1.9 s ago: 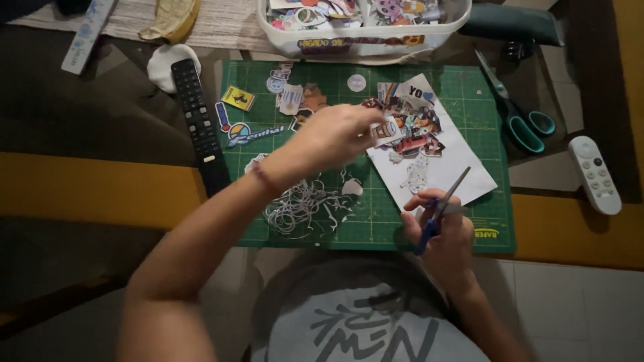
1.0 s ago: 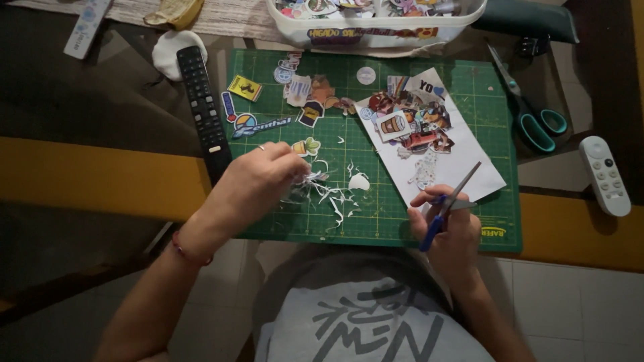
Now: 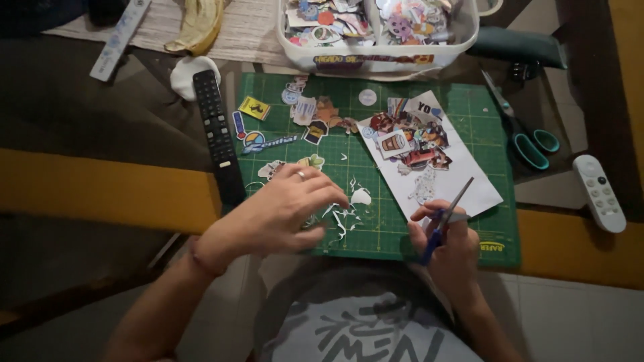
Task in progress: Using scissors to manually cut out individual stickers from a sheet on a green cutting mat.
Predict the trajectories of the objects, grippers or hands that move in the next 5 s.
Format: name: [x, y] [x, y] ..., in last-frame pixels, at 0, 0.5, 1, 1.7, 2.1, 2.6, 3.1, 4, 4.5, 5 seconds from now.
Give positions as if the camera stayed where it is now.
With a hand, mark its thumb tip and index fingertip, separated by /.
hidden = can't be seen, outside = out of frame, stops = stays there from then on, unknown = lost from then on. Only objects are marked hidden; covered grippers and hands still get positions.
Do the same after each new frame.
blue-handled scissors: [444, 221] [443, 222] [443, 219] [442, 220] [442, 220] [443, 222] [420, 198] [400, 199] [372, 226] [366, 227]
dark rectangular sticker with white lettering: hidden hidden hidden hidden hidden hidden [357, 196] [346, 186] [341, 183] [339, 184]
left hand: [324, 227]/[346, 202] [323, 189]/[324, 195] [318, 189]/[324, 195] [321, 191]/[320, 197] [351, 173]/[351, 169] [357, 159]/[363, 153] [352, 182]/[355, 161] [351, 195]/[347, 207] [345, 191]/[342, 205] [343, 191]/[342, 205]
right hand: [411, 224]/[427, 206] [411, 224]/[427, 211] [411, 223]/[427, 209] [410, 223]/[426, 210] [410, 222]/[426, 206] [411, 223]/[426, 206] [376, 220]/[385, 192] [357, 219]/[367, 198] [362, 274]/[362, 248] [362, 271]/[359, 248]

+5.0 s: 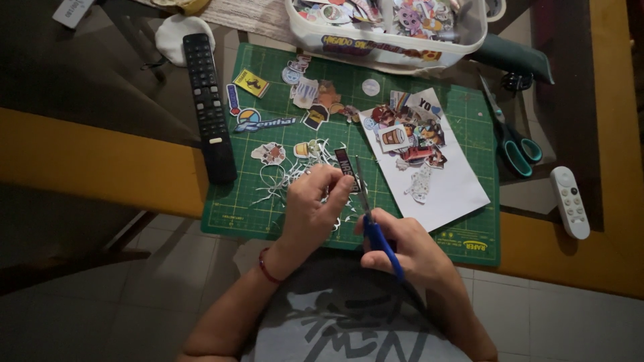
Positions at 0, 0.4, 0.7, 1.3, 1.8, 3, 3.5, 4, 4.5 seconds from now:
dark rectangular sticker with white lettering: [347, 170] [347, 170] [347, 171] [346, 170] [346, 169] [357, 174] [361, 178] [363, 181] [343, 175]
left hand: [349, 178]/[345, 192] [349, 177]/[343, 193] [350, 177]/[344, 193] [349, 178]/[345, 193] [349, 178]/[344, 193] [361, 186]/[353, 202] [365, 187]/[355, 204] [366, 190]/[356, 203] [349, 186]/[348, 201]
right hand: [363, 260]/[358, 237] [362, 263]/[355, 237] [366, 263]/[353, 238] [364, 262]/[352, 236] [360, 260]/[361, 242] [355, 248]/[355, 233] [353, 243]/[355, 230] [352, 237]/[356, 231] [383, 249]/[360, 239]

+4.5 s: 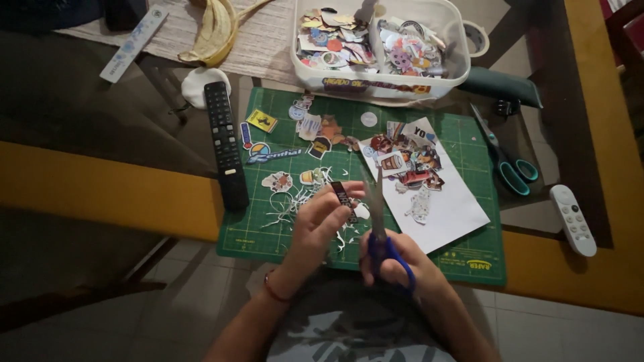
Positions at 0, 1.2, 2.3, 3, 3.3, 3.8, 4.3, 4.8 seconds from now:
blue-handled scissors: [378, 231] [389, 225] [409, 215] [423, 212] [423, 213] [424, 215] [424, 218] [423, 221]
dark rectangular sticker with white lettering: [343, 199] [342, 199] [366, 229] [374, 222] [371, 220] [368, 221] [368, 226] [366, 227]
left hand: [349, 209]/[350, 222] [348, 211]/[357, 216] [367, 228]/[363, 229] [369, 219]/[366, 221] [370, 217]/[366, 219] [369, 220]/[368, 222] [377, 234]/[376, 228] [379, 235]/[377, 227]
right hand: [382, 266]/[362, 259] [390, 261]/[369, 250] [382, 218]/[396, 198] [391, 220]/[401, 199] [389, 221]/[401, 201] [382, 223]/[394, 205] [383, 224]/[394, 208] [382, 227]/[391, 210]

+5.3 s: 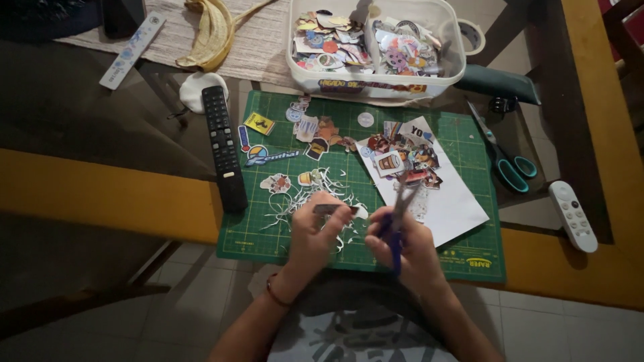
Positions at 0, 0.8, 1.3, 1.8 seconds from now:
blue-handled scissors: [397, 219] [354, 234] stops
right hand: [359, 245]/[365, 224] [345, 275]/[345, 254] [348, 271]/[345, 248] [347, 271]/[346, 246]

